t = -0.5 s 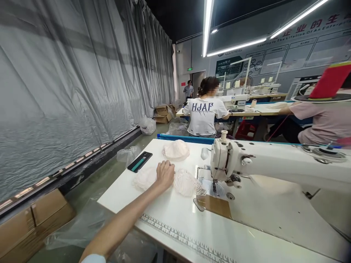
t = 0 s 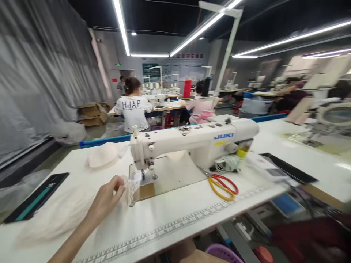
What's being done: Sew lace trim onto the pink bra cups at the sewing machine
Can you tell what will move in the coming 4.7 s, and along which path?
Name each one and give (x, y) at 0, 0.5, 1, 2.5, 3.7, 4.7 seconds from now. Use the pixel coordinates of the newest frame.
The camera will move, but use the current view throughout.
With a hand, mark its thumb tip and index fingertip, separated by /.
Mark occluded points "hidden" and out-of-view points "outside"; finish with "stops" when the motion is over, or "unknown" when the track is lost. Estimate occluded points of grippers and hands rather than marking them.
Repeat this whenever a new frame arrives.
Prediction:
pale pink lace and mesh cup piece: (129, 190) outside outside outside outside outside
left hand: (126, 186)/(126, 184) outside outside outside outside outside

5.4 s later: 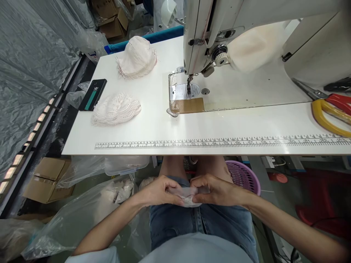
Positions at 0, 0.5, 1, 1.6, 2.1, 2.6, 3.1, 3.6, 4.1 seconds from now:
pale pink lace and mesh cup piece: (188, 197) (189, 200) (188, 200) (181, 190) (183, 191) (186, 195) (187, 195) (186, 196) (190, 196)
left hand: (188, 205)/(186, 201) (186, 203)/(186, 202) (179, 203)/(172, 203) (166, 188)/(161, 192) (166, 196)/(157, 199) (170, 200)/(162, 202) (169, 201)/(158, 201) (168, 200)/(158, 201) (171, 201)/(165, 204)
right hand: (192, 201)/(196, 204) (202, 207)/(201, 207) (210, 213)/(207, 205) (204, 194)/(199, 185) (206, 190)/(202, 191) (210, 193)/(203, 196) (210, 186)/(204, 197) (211, 186)/(202, 194) (214, 187)/(204, 194)

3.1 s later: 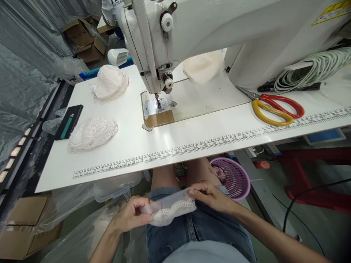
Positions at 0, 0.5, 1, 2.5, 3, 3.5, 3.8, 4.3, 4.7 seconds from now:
pale pink lace and mesh cup piece: (171, 206) (171, 207) (174, 206) (168, 188) (160, 159) (165, 140) (160, 137) stops
left hand: (154, 217)/(145, 220) (153, 216)/(145, 220) (156, 217)/(151, 221) (163, 187)/(157, 190) (146, 147)/(153, 141) (154, 150)/(159, 154) (160, 156)/(163, 158) stops
right hand: (189, 192)/(188, 203) (190, 191)/(185, 201) (193, 191)/(188, 200) (194, 160)/(186, 162) (170, 163)/(164, 141) (174, 153)/(182, 153) (163, 152)/(169, 150) (169, 143)/(169, 151) (165, 146)/(166, 155)

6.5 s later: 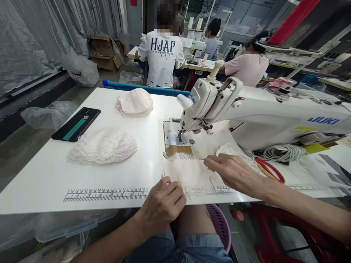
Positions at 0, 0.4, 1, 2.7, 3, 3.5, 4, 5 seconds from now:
left hand: (181, 195)/(182, 198) (183, 192)/(187, 192) (192, 190)/(191, 197) (188, 199)/(195, 199) (186, 199)/(191, 198) (185, 198)/(189, 200) (184, 190)/(190, 192) (187, 191)/(190, 191)
right hand: (221, 165)/(210, 172) (216, 208)/(213, 211) (202, 210)/(201, 212) (239, 228)/(244, 235) (196, 190)/(190, 195) (201, 188)/(196, 197) unknown

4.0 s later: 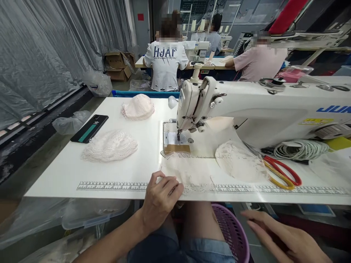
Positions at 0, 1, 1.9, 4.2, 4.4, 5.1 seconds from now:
pale pink lace and mesh cup piece: (188, 172) (184, 169) (185, 167) (176, 135) stops
left hand: (177, 185)/(183, 187) (180, 186)/(184, 186) (184, 186)/(187, 184) (178, 146)/(182, 139) (175, 142)/(182, 139) (173, 143)/(175, 147)

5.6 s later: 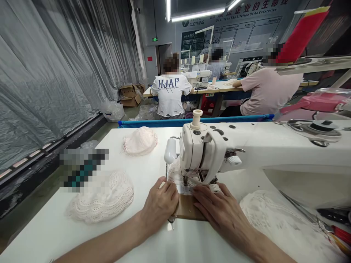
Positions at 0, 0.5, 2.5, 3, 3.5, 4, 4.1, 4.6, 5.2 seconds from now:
pale pink lace and mesh cup piece: (178, 178) (173, 165) outside hidden outside outside outside outside outside
left hand: (172, 189)/(176, 194) (167, 170)/(166, 179) outside unknown
right hand: (199, 198)/(192, 196) (194, 202)/(189, 200) outside outside outside outside outside outside outside

